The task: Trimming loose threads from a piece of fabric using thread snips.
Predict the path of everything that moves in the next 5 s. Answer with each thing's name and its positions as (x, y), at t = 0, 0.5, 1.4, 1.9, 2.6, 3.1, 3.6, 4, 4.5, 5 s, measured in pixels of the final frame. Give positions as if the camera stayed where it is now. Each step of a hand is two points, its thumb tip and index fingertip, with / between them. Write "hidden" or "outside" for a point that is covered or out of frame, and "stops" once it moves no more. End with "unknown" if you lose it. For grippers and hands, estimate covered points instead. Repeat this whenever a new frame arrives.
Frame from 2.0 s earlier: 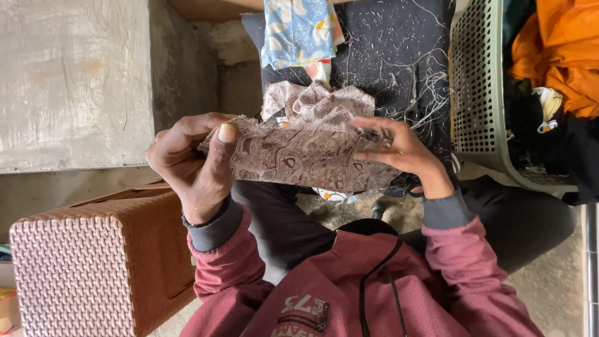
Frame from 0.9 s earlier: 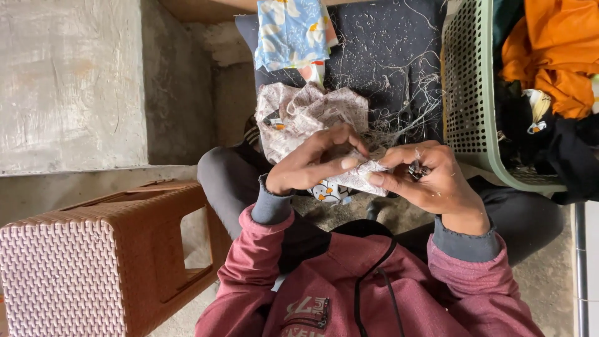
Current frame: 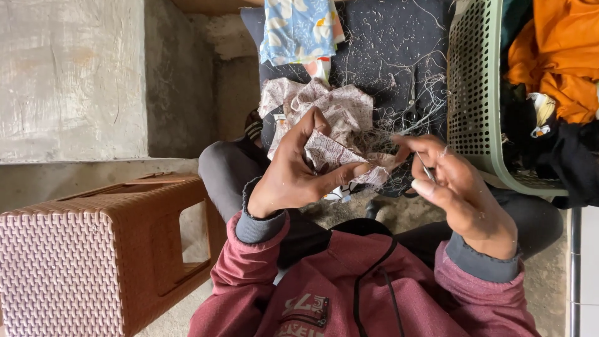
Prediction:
pale pink patterned fabric: (329, 148) (331, 147) (344, 149) (346, 148) (345, 148) (344, 148) (349, 151) (351, 151) stops
metal thread snips: (426, 169) (431, 168) (392, 170) (391, 168) (388, 166) (387, 165) hidden hidden hidden hidden
left hand: (364, 166)/(322, 146) (364, 168)/(324, 139) (387, 176)/(345, 137) (388, 178)/(348, 136) (389, 177)/(346, 135) (385, 175)/(345, 133) (387, 180)/(363, 137) (389, 182)/(361, 139) stops
right hand: (429, 183)/(410, 146) (412, 167)/(434, 175) (403, 177)/(384, 176) (399, 174)/(386, 181) (398, 170)/(394, 185) (396, 169)/(395, 191) (394, 169)/(382, 180) (396, 166)/(387, 184) (398, 164)/(391, 179) (398, 164)/(389, 175)

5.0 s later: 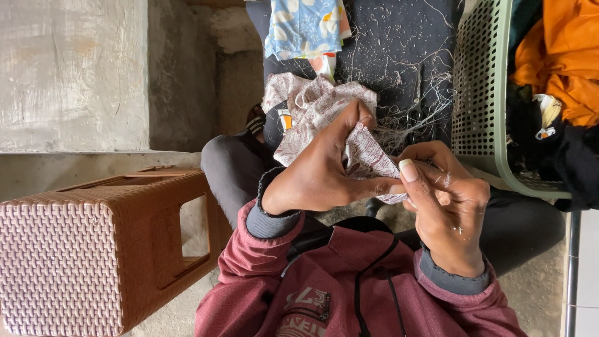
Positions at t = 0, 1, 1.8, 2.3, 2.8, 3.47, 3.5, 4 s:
pale pink patterned fabric: (363, 150) (342, 148) (342, 150) (340, 149) (345, 151) (352, 153) (352, 153) (355, 157)
metal thread snips: hidden (438, 182) (440, 179) (401, 173) (394, 173) (438, 182) (440, 182) (450, 177)
left hand: (402, 183)/(374, 138) (379, 173)/(335, 127) (381, 181)/(341, 134) (382, 178)/(338, 131) (387, 182)/(343, 132) (388, 192)/(357, 136) (388, 193)/(358, 136) (394, 198)/(355, 143)
right hand: (406, 163)/(396, 174) (388, 192)/(399, 166) (398, 175)/(396, 176) (412, 182)/(392, 157) (404, 181)/(384, 182) (400, 172)/(407, 186) (402, 170)/(405, 184) (410, 168)/(419, 184)

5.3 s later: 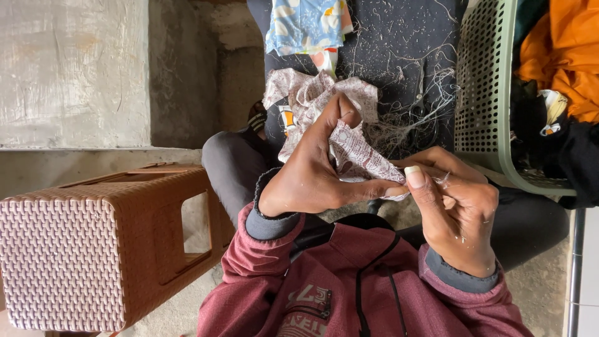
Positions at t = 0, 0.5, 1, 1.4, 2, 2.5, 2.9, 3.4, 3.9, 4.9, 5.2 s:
pale pink patterned fabric: (354, 150) (353, 149) (336, 137) (333, 140) (341, 141) (346, 148) (338, 149) (345, 157) (350, 161) (360, 167) (360, 170)
metal thread snips: (401, 169) (410, 167) (447, 169) (474, 159) (492, 150) (486, 144) (439, 171) (436, 176) (440, 167) (436, 167) (453, 158)
left hand: (400, 188)/(350, 134) (393, 187)/(346, 132) (351, 143)/(295, 110) (308, 111)/(251, 95) (288, 108)/(254, 117) (329, 143)/(280, 133) (373, 167)/(322, 146) (383, 181)/(341, 151) (387, 196)/(349, 151) (390, 201)/(367, 157) (388, 209)/(378, 155)
right hand: (409, 169)/(398, 179) (427, 170)/(411, 178) (406, 182)/(451, 196) (433, 172)/(442, 164) (453, 151)/(459, 155) (449, 147)/(450, 142) (395, 170)/(415, 190) (389, 171)/(387, 167) (396, 170)/(391, 174) (400, 171)/(396, 177) (412, 158)/(410, 158)

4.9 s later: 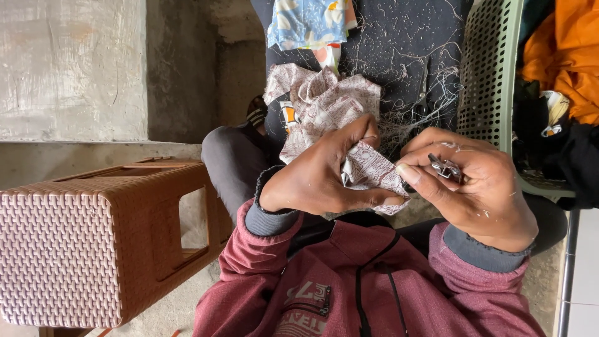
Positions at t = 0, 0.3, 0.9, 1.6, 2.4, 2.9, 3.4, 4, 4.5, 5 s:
pale pink patterned fabric: (367, 167) (366, 170) (366, 161) (347, 149) (346, 152) (340, 141) (337, 149) (348, 152) (356, 144) (349, 143)
metal thread snips: (446, 168) (462, 160) (433, 156) (437, 173) (482, 131) (442, 143) (427, 176) (436, 168) (441, 159) (452, 157)
left hand: (397, 203)/(375, 157) (394, 210)/(386, 156) (399, 190)/(382, 158) (361, 170)/(330, 126) (365, 190)/(332, 107) (360, 151)/(355, 137) (358, 173)/(320, 141) (363, 194)/(331, 132) (382, 184)/(344, 99) (359, 175)/(331, 101)
right hand: (408, 172)/(403, 178) (420, 159)/(417, 158) (389, 154)/(395, 162) (397, 176)/(398, 174) (458, 141)/(456, 143) (412, 152)/(415, 165) (389, 188)/(389, 187) (394, 182)/(399, 185) (397, 175)/(394, 176) (407, 168)/(406, 171)

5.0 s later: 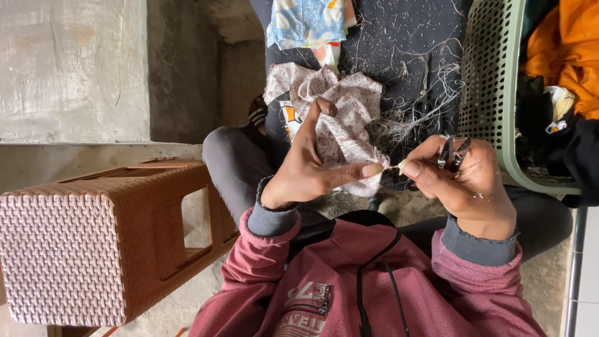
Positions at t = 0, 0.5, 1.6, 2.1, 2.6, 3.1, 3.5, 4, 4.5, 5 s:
pale pink patterned fabric: (348, 142) (343, 142) (367, 152) (361, 149) (353, 151) (332, 146) (332, 150) (351, 173) (359, 185) (358, 178)
metal thread snips: (452, 155) (447, 158) (436, 152) (415, 160) (423, 167) (421, 173) (440, 166) (457, 152) (468, 143) (436, 171)
left hand: (358, 174)/(330, 100) (370, 169)/(333, 111) (356, 141)/(358, 143) (349, 123)/(351, 137) (345, 126)/(346, 140) (357, 173)/(334, 140) (349, 169)/(348, 147) (377, 192)/(331, 173) (384, 213)/(358, 186) (384, 209)/(352, 177)
right hand: (406, 166)/(406, 170) (398, 169)/(405, 177) (393, 153)/(400, 154) (374, 169)/(382, 175) (378, 194)/(387, 186) (383, 190)/(376, 168) (401, 176)/(395, 180) (428, 162)/(422, 161) (431, 150)/(431, 152) (390, 185)/(403, 177)

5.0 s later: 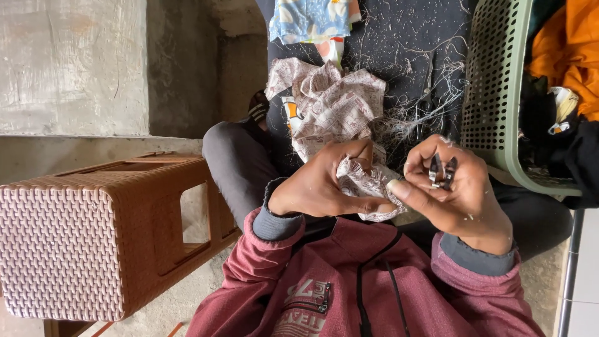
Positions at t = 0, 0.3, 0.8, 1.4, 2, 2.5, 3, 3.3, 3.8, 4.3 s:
pale pink patterned fabric: (363, 178) (362, 173) (350, 160) (348, 150) (350, 155) (353, 157) (354, 156) (358, 148) (357, 153) (357, 154)
metal thread snips: (442, 172) (429, 178) (442, 176) (434, 160) (434, 177) (438, 175) (433, 179) (425, 175) (430, 173) (439, 171)
left hand: (390, 210)/(357, 177) (383, 200)/(357, 177) (379, 168)/(383, 161) (372, 149)/(366, 159) (378, 160)/(363, 166) (385, 176)/(378, 152) (386, 165)/(380, 155) (379, 150)/(381, 141) (380, 161)/(377, 143) (376, 156)/(373, 144)
right hand: (395, 185)/(408, 177) (383, 198)/(383, 174) (395, 175)/(393, 171) (417, 171)/(403, 159) (385, 174)/(385, 174) (402, 169)/(411, 169) (398, 165)/(408, 167) (396, 157)/(405, 154) (390, 159)/(395, 158) (395, 161)/(402, 163)

